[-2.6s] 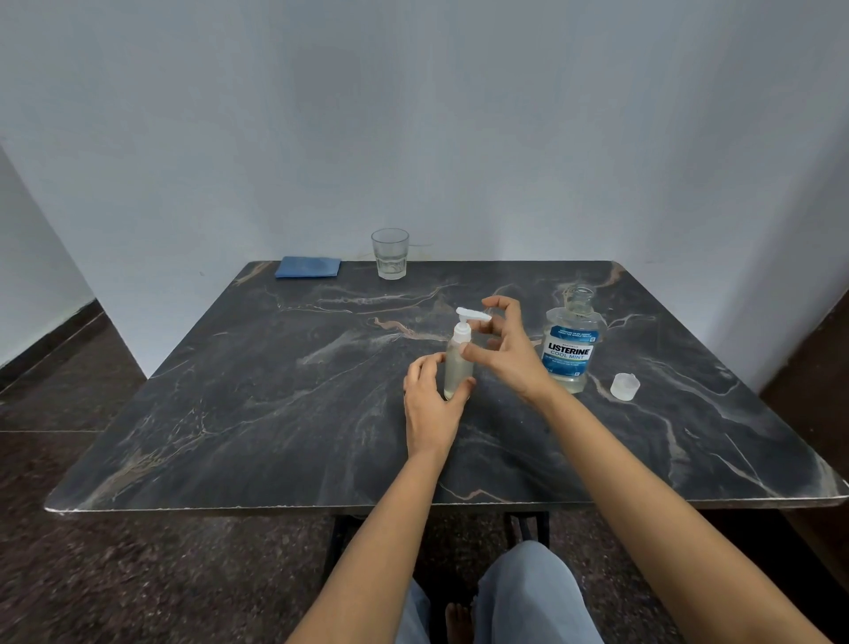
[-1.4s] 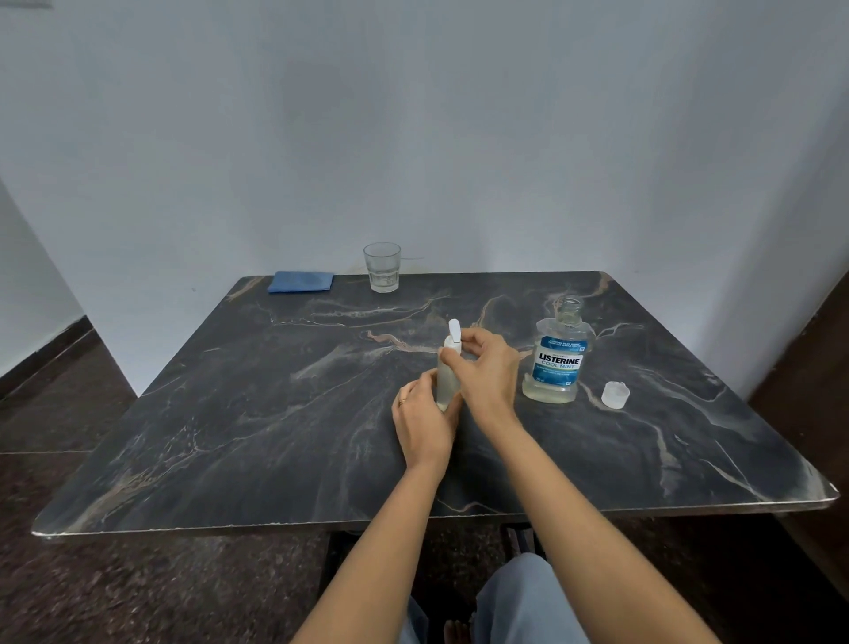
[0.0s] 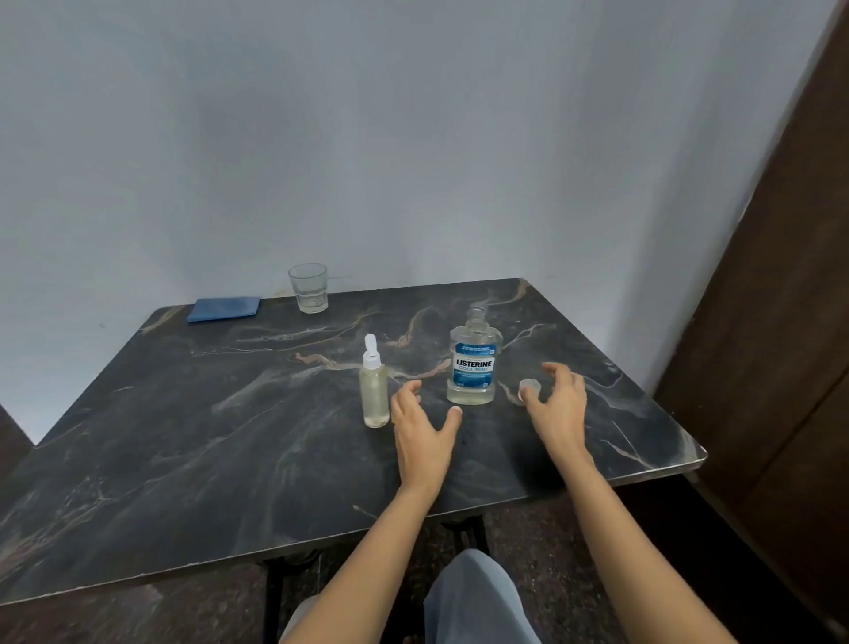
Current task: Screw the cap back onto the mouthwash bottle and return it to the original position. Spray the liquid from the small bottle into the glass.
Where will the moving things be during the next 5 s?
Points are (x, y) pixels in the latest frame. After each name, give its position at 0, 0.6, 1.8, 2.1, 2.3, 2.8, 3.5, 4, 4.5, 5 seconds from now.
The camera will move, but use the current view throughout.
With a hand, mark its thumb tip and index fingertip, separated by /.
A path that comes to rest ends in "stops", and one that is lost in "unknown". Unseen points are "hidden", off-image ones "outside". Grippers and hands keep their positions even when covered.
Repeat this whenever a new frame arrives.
translucent white bottle cap: (529, 389) (536, 345) (481, 313) (479, 311) (475, 309) hidden hidden (481, 318) stops
left hand: (456, 407)/(421, 383) (472, 392)/(452, 365) (464, 390)/(455, 370) (465, 391)/(455, 371) (467, 392)/(455, 376) (468, 394)/(454, 378) (381, 382)/(376, 386) (286, 369)/(278, 371) (322, 302)/(276, 297) (326, 290)/(293, 282)
right hand: (529, 388)/(542, 368) (530, 343)/(531, 332) (479, 327)/(468, 309) (468, 322)/(494, 311) (458, 309)/(499, 311) (470, 300)/(492, 321) (449, 319)/(446, 305) (394, 357)/(392, 358) (374, 342)/(377, 342) (373, 339)/(373, 337)

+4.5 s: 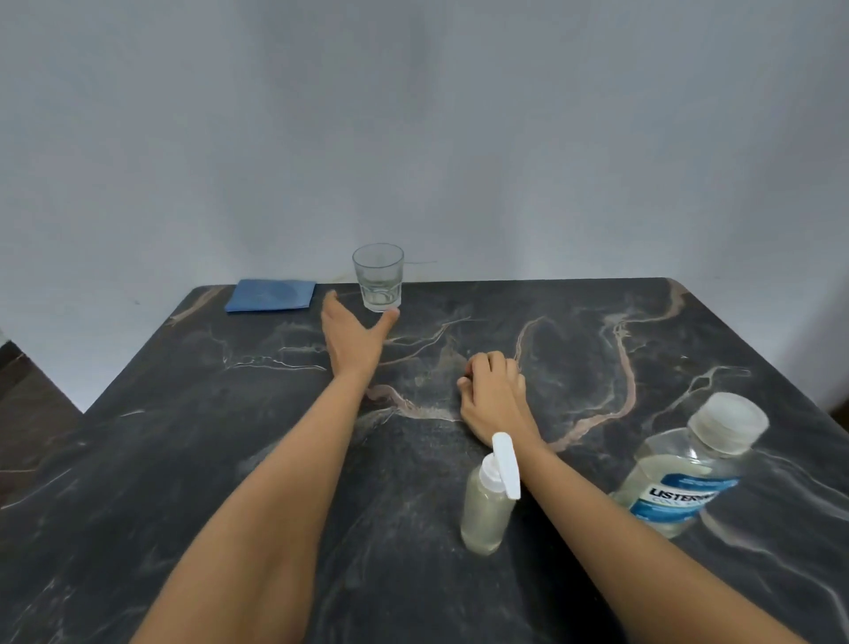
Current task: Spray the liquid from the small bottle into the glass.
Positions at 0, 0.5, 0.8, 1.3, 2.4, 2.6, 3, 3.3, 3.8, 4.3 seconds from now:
small clear bottle: (486, 514) (486, 514) (486, 514) (486, 514) (484, 545) (477, 551) (473, 568) (467, 559) (458, 553) (454, 556)
white spray nozzle: (501, 467) (501, 467) (501, 467) (501, 467) (483, 474) (480, 470) (406, 510) (408, 496) (405, 483) (398, 487)
clear drinking glass: (379, 276) (379, 275) (369, 299) (332, 469) (337, 523) stops
left hand: (396, 306)/(333, 291) (401, 284)/(356, 268) (395, 307)/(342, 295) (372, 483)/(299, 431) (382, 545)/(303, 478) stops
right hand: (467, 376)/(470, 373) (466, 371)/(465, 365) (471, 373)/(466, 365) (496, 433)/(489, 417) (465, 538)/(485, 456) (441, 516)/(457, 439) (415, 524)/(380, 464) (406, 505)/(382, 472) (401, 489)/(379, 458) (397, 493)/(372, 457)

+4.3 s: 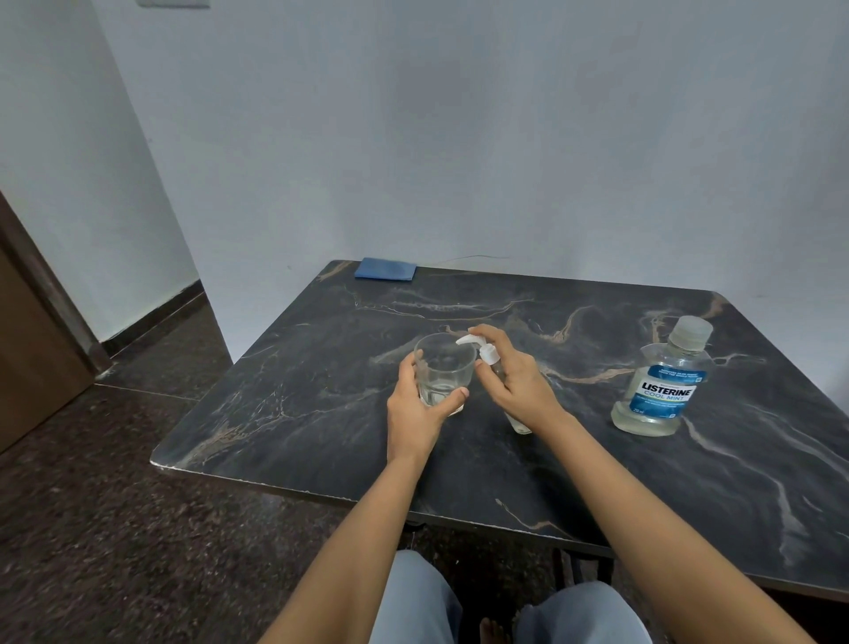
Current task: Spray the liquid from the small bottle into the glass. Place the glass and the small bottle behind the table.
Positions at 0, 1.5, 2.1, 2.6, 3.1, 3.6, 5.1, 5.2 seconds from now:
small clear bottle: (509, 400) (513, 401) (527, 403) (535, 380) (527, 289) (521, 265) stops
white spray nozzle: (483, 348) (490, 350) (525, 346) (547, 329) (539, 246) (529, 231) stops
clear drinking glass: (444, 370) (444, 372) (444, 369) (442, 358) (451, 279) (462, 254) stops
left hand: (467, 392)/(424, 351) (467, 391)/(424, 352) (475, 393)/(419, 353) (467, 376)/(419, 346) (472, 289)/(432, 267) (476, 265)/(446, 247) (521, 351)/(496, 332) (526, 364)/(503, 344)
right hand: (479, 359)/(470, 331) (485, 358)/(478, 336) (505, 381)/(519, 360) (520, 376)/(533, 352) (517, 285)/(535, 265) (514, 263)/(530, 246) (554, 370)/(567, 348) (578, 381)/(597, 359)

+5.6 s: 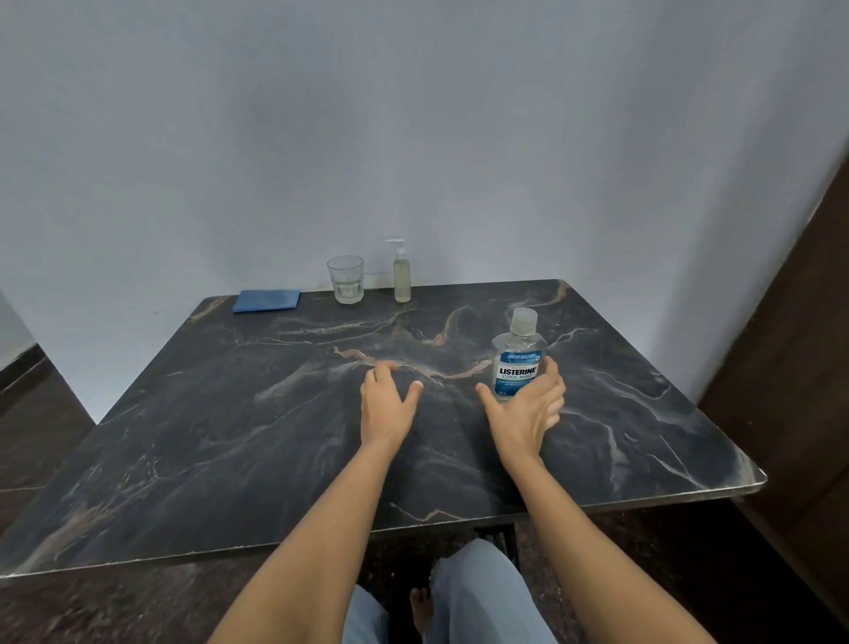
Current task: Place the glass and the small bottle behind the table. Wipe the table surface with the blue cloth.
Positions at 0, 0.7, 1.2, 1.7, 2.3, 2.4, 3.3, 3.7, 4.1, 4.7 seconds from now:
Listerine mouthwash bottle: (517, 367) (486, 268) (472, 265) stops
translucent white bottle cap: (524, 321) (489, 233) (473, 233) stops
folded blue cloth: (267, 300) (267, 300) (267, 300) (267, 300) (267, 300) (267, 299) (370, 350) (375, 354) (496, 338) (495, 429)
left hand: (417, 381)/(395, 367) (379, 320)/(362, 310) (362, 304)/(349, 296) (290, 318)/(274, 313) (269, 323)/(256, 325) (269, 322)/(256, 325) (335, 373)/(327, 373) (347, 382)/(338, 381) (415, 400)/(405, 395) (472, 451)/(456, 433)
right hand: (479, 386)/(544, 364) (462, 281)/(502, 268) (454, 278)/(487, 267) (392, 295)/(400, 285) (289, 315)/(283, 307) (290, 316)/(284, 308) (387, 371)/(390, 362) (404, 357)/(391, 346) (529, 364)/(517, 352) (488, 447)/(478, 413)

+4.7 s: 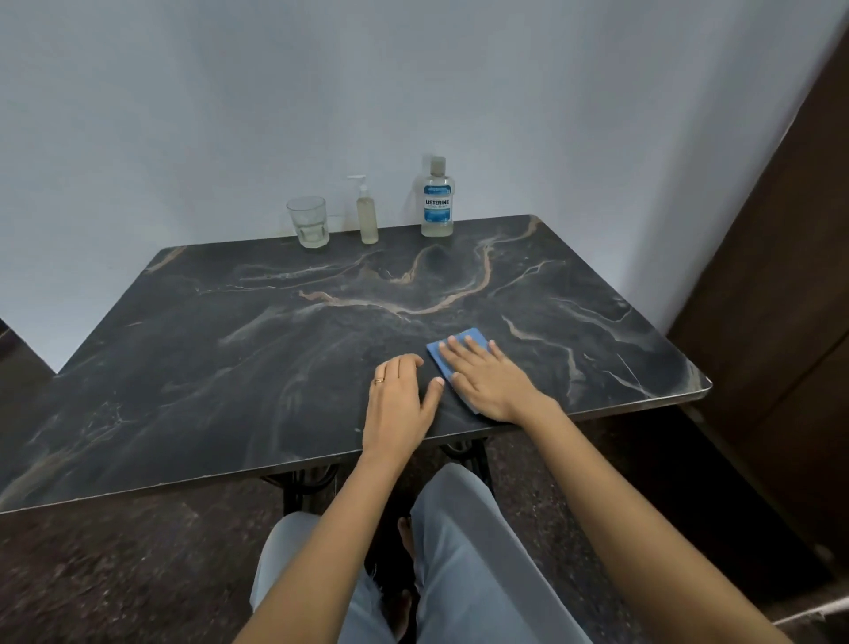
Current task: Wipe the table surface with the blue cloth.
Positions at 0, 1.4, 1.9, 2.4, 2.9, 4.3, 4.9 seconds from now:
folded blue cloth: (459, 359) (454, 356) (420, 352) (459, 375) (496, 370) (554, 364) (481, 297)
left hand: (434, 377)/(419, 362) (372, 373)/(359, 362) (365, 371)/(354, 365) (366, 368)/(360, 364) (447, 367)/(439, 356) (460, 368)/(451, 362) (457, 363)/(451, 360)
right hand: (452, 374)/(442, 343) (448, 358)/(435, 335) (412, 358)/(401, 334) (456, 372)/(446, 346) (487, 376)/(479, 347) (551, 364)/(546, 336) (472, 300)/(475, 282)

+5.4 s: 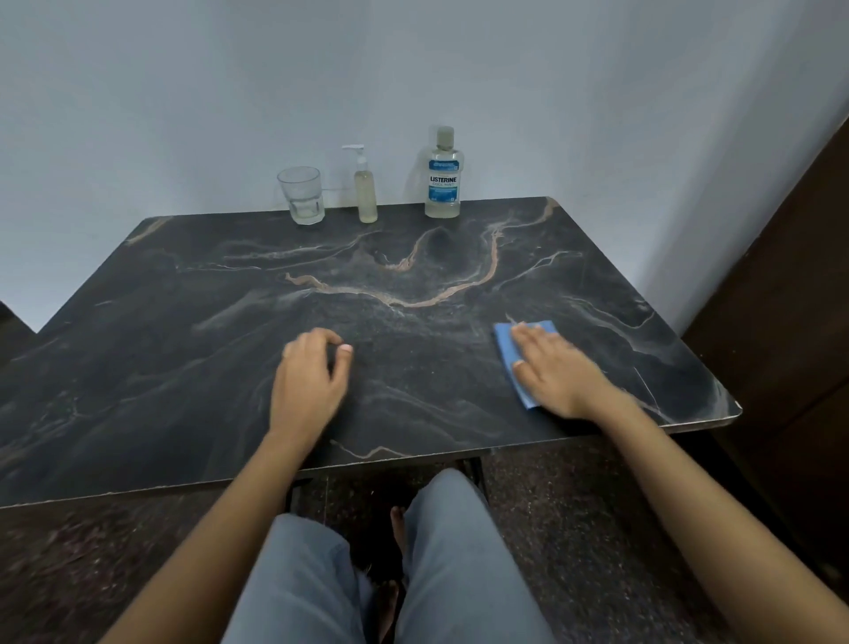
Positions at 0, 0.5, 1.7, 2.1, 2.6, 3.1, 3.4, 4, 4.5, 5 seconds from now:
folded blue cloth: (524, 357) (474, 281) (267, 412) (520, 323) (262, 403) (465, 319) (386, 399) (311, 296) (419, 373) (156, 433)
left hand: (337, 346)/(331, 347) (283, 343)/(281, 348) (209, 355)/(216, 364) (205, 352)/(213, 362) (175, 347)/(194, 356) (151, 360)/(159, 376) (144, 355)/(158, 367) (149, 359)/(159, 371) (147, 358)/(159, 367) (27, 371)/(46, 376)
right hand: (523, 351)/(525, 321) (458, 283)/(468, 264) (260, 434)/(248, 394) (505, 324)/(514, 300) (260, 401)/(252, 364) (449, 322)/(457, 297) (362, 411)/(352, 369) (309, 300)/(311, 278) (407, 379)/(407, 340) (146, 440)/(126, 406)

